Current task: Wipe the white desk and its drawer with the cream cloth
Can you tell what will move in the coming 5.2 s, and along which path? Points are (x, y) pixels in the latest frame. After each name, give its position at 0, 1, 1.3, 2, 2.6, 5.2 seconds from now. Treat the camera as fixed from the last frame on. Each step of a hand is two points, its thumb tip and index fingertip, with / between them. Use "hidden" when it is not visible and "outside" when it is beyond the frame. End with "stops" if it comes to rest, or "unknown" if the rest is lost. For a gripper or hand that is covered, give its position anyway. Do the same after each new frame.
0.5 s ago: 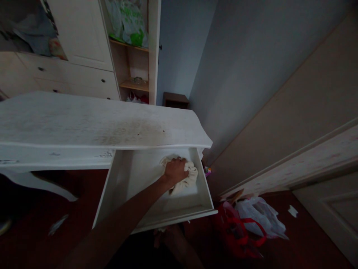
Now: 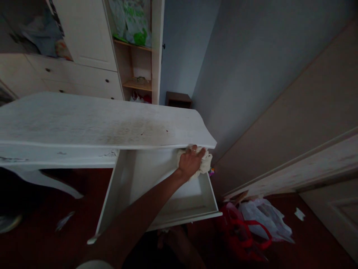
cream cloth: (197, 160) (187, 220) (170, 200) (140, 163) (140, 117) hidden
white desk drawer: (159, 188) (156, 186) (162, 184) (161, 195) (162, 194) (152, 181)
left hand: (199, 157)/(204, 150) (194, 209)/(199, 215) unknown
right hand: (168, 224)/(159, 228) (168, 225)/(159, 234) (168, 221)/(158, 230) (170, 224)/(164, 226) (169, 225)/(164, 226) (170, 191)/(165, 199)

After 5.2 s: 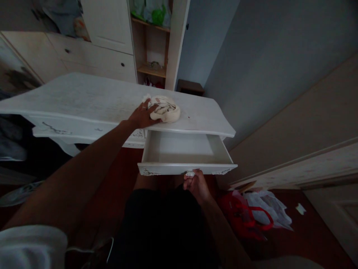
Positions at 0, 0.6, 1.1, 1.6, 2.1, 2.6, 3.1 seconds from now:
cream cloth: hidden (163, 110) (163, 111) (160, 111) (153, 132) (163, 138) (174, 141)
white desk drawer: (187, 155) (185, 138) (183, 137) (193, 136) stops
right hand: (193, 169)/(188, 175) (189, 142)/(183, 146) (187, 137)/(181, 139) (206, 124)/(204, 130) (215, 119)/(214, 119) stops

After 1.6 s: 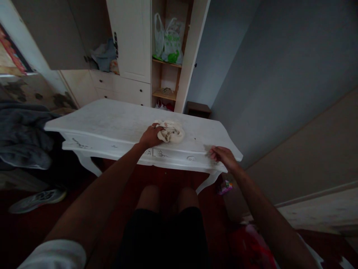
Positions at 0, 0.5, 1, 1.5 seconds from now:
cream cloth: (169, 132) (162, 152) (170, 157) (180, 161)
left hand: (164, 139)/(165, 130) (156, 164)/(151, 161) (175, 159)/(168, 154) (184, 166)/(185, 159)
right hand: (212, 147)/(210, 152) (221, 141)/(220, 141) stops

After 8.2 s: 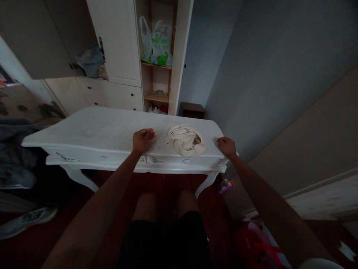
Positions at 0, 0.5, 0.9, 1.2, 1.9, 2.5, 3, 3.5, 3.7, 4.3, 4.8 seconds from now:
white desk drawer: (186, 162) (186, 162) (186, 162) (186, 162) (186, 162) (186, 162) (186, 162) (186, 162) (186, 162) (187, 162) (190, 171)
left hand: (154, 131)/(153, 130) (149, 131)/(152, 132) (150, 132)/(154, 134) (148, 134)/(152, 134) (148, 235)/(150, 225) (145, 235)/(141, 227) (144, 238)/(141, 233) (173, 180)/(174, 181) (182, 165)/(183, 168) (185, 163)/(187, 165) (190, 180)/(191, 186)

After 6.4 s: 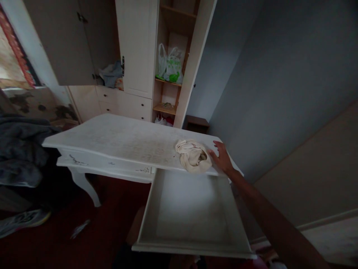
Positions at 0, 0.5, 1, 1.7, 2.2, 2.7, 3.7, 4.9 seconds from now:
cream cloth: (194, 155) (190, 157) (193, 156) (211, 207) (205, 192) (194, 191) (171, 184) (169, 217)
right hand: (213, 150)/(214, 144) (181, 167)/(181, 140) (188, 156)/(187, 148) (208, 200)/(205, 189) (202, 187)/(206, 179) (189, 183)/(193, 176) (167, 182)/(158, 171) (161, 228)/(155, 226)

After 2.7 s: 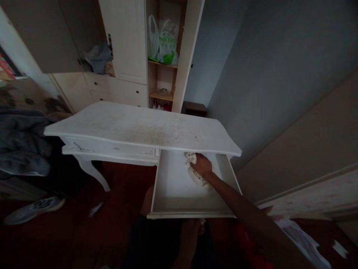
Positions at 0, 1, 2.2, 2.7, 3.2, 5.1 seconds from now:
cream cloth: (196, 170) (174, 165) (175, 191) (176, 191) (192, 195) (214, 208)
right hand: (191, 162)/(195, 156) (171, 163)/(161, 154) (170, 199)/(163, 198) (169, 204)/(161, 207) (189, 200)/(176, 201) (212, 218)/(202, 208)

